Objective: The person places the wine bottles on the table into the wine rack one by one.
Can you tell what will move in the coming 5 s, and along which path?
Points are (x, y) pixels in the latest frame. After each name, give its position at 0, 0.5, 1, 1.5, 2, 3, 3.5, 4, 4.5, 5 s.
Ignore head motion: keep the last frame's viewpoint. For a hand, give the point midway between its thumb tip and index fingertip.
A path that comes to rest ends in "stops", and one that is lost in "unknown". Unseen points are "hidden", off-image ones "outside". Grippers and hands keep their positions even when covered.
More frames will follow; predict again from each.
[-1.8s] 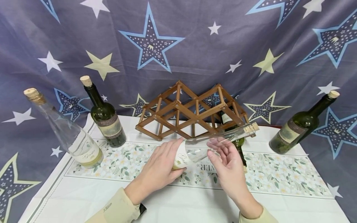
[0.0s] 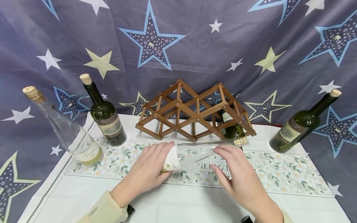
clear glass wine bottle with white label: (192, 155) (193, 159) (193, 164) (194, 167) (195, 168) (202, 167) (208, 166) (214, 164) (223, 161) (232, 157)
left hand: (169, 156) (169, 159) (169, 162) (170, 165) (170, 166) (171, 165) (167, 162) (164, 161) (160, 161) (157, 162)
right hand: (208, 156) (204, 157) (204, 158) (206, 162) (209, 164) (217, 164) (223, 165) (232, 166) (242, 166) (252, 166)

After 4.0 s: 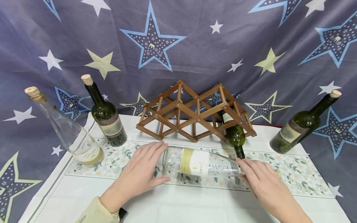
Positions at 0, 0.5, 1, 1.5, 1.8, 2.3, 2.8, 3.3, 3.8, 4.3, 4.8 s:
clear glass wine bottle with white label: (215, 165) (224, 161) (232, 157) (241, 152) (245, 149) (249, 147) (249, 146) (247, 145) (245, 146) (238, 145) (232, 143)
left hand: (164, 161) (161, 161) (158, 162) (158, 164) stops
right hand: (233, 166) (243, 166) (252, 166) (261, 165) (263, 165) (265, 163) (264, 164) (261, 164) (258, 166) (251, 167) (242, 165)

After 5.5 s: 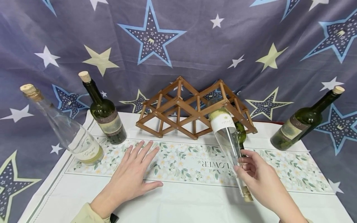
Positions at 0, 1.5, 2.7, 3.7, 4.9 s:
clear glass wine bottle with white label: (226, 134) (221, 124) (219, 120) stops
right hand: (231, 157) (221, 140) (218, 133) (217, 130) (228, 129)

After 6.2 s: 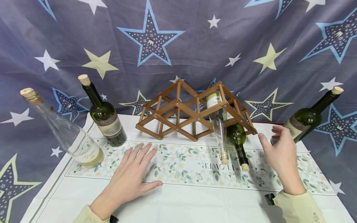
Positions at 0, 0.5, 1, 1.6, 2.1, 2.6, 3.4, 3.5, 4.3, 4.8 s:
dark green wine bottle with cork: (302, 123) (302, 123) (302, 123) (302, 123) (302, 123) (302, 123) (304, 121) (305, 121) (305, 114) (300, 111)
left hand: (155, 164) (155, 165) (155, 165) (155, 164) (155, 164) (155, 164) (155, 163) (154, 163) (155, 159) (156, 154)
right hand: (262, 129) (279, 130) (291, 128) (296, 128) (294, 127) (291, 129) (291, 128) (291, 127) (290, 122) (286, 121)

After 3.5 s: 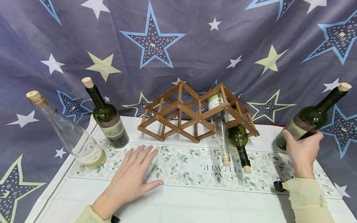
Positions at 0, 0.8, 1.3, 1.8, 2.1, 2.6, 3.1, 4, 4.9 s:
dark green wine bottle with cork: (308, 122) (307, 115) (302, 112) (294, 112) (288, 111) (281, 111) (270, 112) (250, 118) (237, 127)
left hand: (156, 164) (156, 160) (158, 155) (159, 152) (160, 150) (161, 146) (161, 143) (162, 139) (162, 137)
right hand: (294, 128) (292, 124) (289, 122) (282, 122) (277, 122) (272, 122) (266, 123) (253, 125) (247, 130)

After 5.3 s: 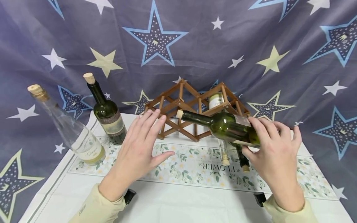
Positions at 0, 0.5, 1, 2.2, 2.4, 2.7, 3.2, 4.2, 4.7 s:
dark green wine bottle with cork: (230, 128) (224, 132) (216, 136) (204, 144) (203, 144) (204, 144) (200, 143) (187, 143) (177, 145)
left hand: (165, 136) (170, 138) (176, 139) (177, 140) (176, 140) (174, 141) (170, 140) (156, 143) (147, 147)
right hand: (242, 131) (235, 134) (228, 136) (215, 145) (216, 144) (216, 145) (218, 142) (220, 141) (222, 141)

